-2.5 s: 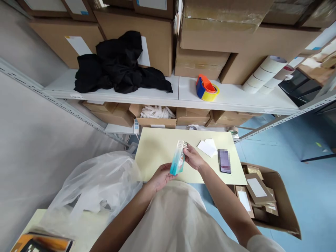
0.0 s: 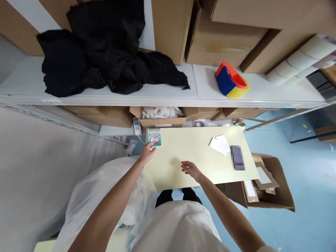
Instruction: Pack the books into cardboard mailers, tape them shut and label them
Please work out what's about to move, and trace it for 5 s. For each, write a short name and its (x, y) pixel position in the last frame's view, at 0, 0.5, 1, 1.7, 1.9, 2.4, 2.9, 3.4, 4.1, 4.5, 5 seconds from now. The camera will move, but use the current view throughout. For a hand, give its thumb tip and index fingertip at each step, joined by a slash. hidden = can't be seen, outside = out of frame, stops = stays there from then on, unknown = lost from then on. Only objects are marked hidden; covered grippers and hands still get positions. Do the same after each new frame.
orange and blue tape dispenser: (232, 80) (232, 80) (232, 84) (223, 163) stops
left hand: (156, 148)/(156, 144) (223, 113)/(217, 106) (237, 83)/(228, 84) (224, 172)/(220, 166) (221, 173)/(217, 168) (218, 176)/(213, 168) (171, 205)/(169, 199) (115, 238)/(119, 222) outside/(78, 240) unknown
right hand: (182, 167)/(181, 164) (250, 108)/(248, 104) (245, 83)/(240, 79) (230, 173)/(230, 163) (227, 173)/(227, 165) (230, 172)/(232, 164) (204, 180)/(198, 179) (144, 200)/(139, 205) outside (85, 240)/(96, 221) unknown

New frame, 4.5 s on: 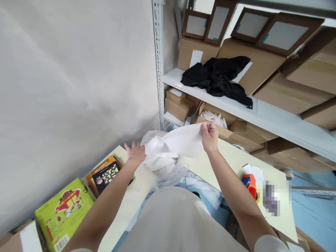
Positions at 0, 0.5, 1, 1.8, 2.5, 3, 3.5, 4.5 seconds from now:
small teal and white book: (200, 133) (200, 133) (200, 133) (200, 133) (200, 133) (200, 133) (202, 134) (226, 173)
white foam wrapping sheet: (183, 141) (201, 117) (233, 128) (224, 165) (214, 162) stops
right hand: (203, 124)/(201, 125) (238, 112)/(231, 116) (275, 150)/(272, 155) (243, 174)/(238, 168) (218, 178)/(222, 169) (206, 148)/(209, 144) (205, 139)/(204, 138) (231, 183)/(231, 179)

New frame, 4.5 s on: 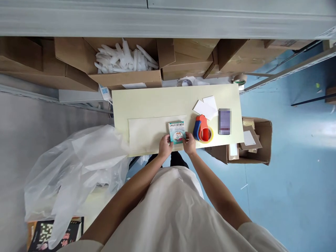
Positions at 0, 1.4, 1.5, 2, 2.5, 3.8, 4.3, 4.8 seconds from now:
small teal and white book: (177, 132) (168, 134) (168, 133) (169, 133) (165, 129) hidden (128, 103) (127, 103)
white foam wrapping sheet: (156, 134) (160, 131) (160, 131) (160, 131) (165, 126) hidden (127, 101) (127, 101)
left hand: (172, 143)/(170, 135) (159, 130)/(163, 133) (157, 131)/(159, 131) (165, 135)/(165, 134) (162, 133)/(163, 130) unknown
right hand: (184, 139)/(184, 133) (166, 140)/(165, 134) (165, 140)/(164, 134) (175, 138)/(176, 133) (163, 137)/(168, 130) unknown

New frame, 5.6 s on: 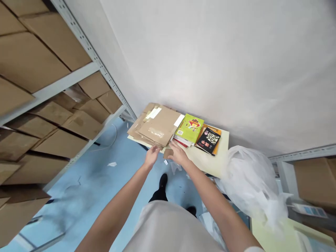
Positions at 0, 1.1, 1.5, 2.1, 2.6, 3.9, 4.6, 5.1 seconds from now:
brown cardboard mailer box: (161, 125) (161, 129) (202, 165) outside outside outside outside outside
left hand: (160, 148)/(159, 146) (140, 125)/(140, 124) (193, 145)/(190, 142) outside outside outside outside outside
right hand: (168, 157)/(167, 144) (169, 144)/(173, 135) (259, 196)/(257, 188) outside outside outside outside outside

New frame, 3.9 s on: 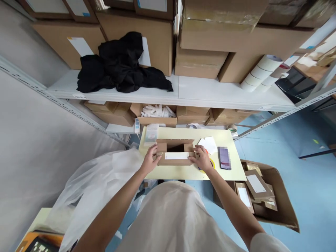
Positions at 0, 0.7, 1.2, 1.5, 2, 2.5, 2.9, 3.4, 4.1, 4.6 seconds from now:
orange and blue tape dispenser: (209, 163) (209, 163) (206, 160) (205, 157) (187, 149) (188, 148) (189, 147) (185, 148) (176, 149) (177, 150)
left hand: (160, 155)/(158, 146) (160, 154)/(161, 145) (172, 163)/(170, 147) (167, 156)/(171, 149) (167, 161)/(172, 154) (171, 146)/(172, 145) (175, 144)/(176, 146) (166, 145)/(165, 148) (162, 151)/(160, 150) (167, 166)/(167, 141)
right hand: (190, 156)/(192, 147) (190, 158)/(189, 151) (200, 163)/(203, 164) (205, 161)/(206, 162) (189, 143)/(194, 150) (189, 144)/(195, 149) (191, 143)/(198, 147) (187, 145)/(195, 149) (178, 145)/(185, 149) (178, 146)/(184, 151)

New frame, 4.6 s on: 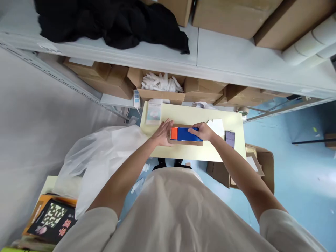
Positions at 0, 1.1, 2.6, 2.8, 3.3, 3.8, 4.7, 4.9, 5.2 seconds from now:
orange and blue tape dispenser: (186, 134) (220, 135) (218, 146) stops
left hand: (172, 148)/(173, 122) (203, 145)/(205, 127) (171, 139)/(168, 130) (169, 131)/(166, 126) (168, 148)/(164, 133) (161, 133)/(161, 132) (170, 151)/(168, 129) (173, 149)/(168, 128) (172, 146)/(165, 127)
right hand: (188, 130)/(194, 135) (220, 134)/(224, 139) (198, 145)/(202, 133) (201, 133)/(202, 128) (197, 145)/(201, 138) (210, 146)/(211, 139) (199, 156)/(202, 129) (198, 152)/(200, 125) (199, 148)/(202, 123)

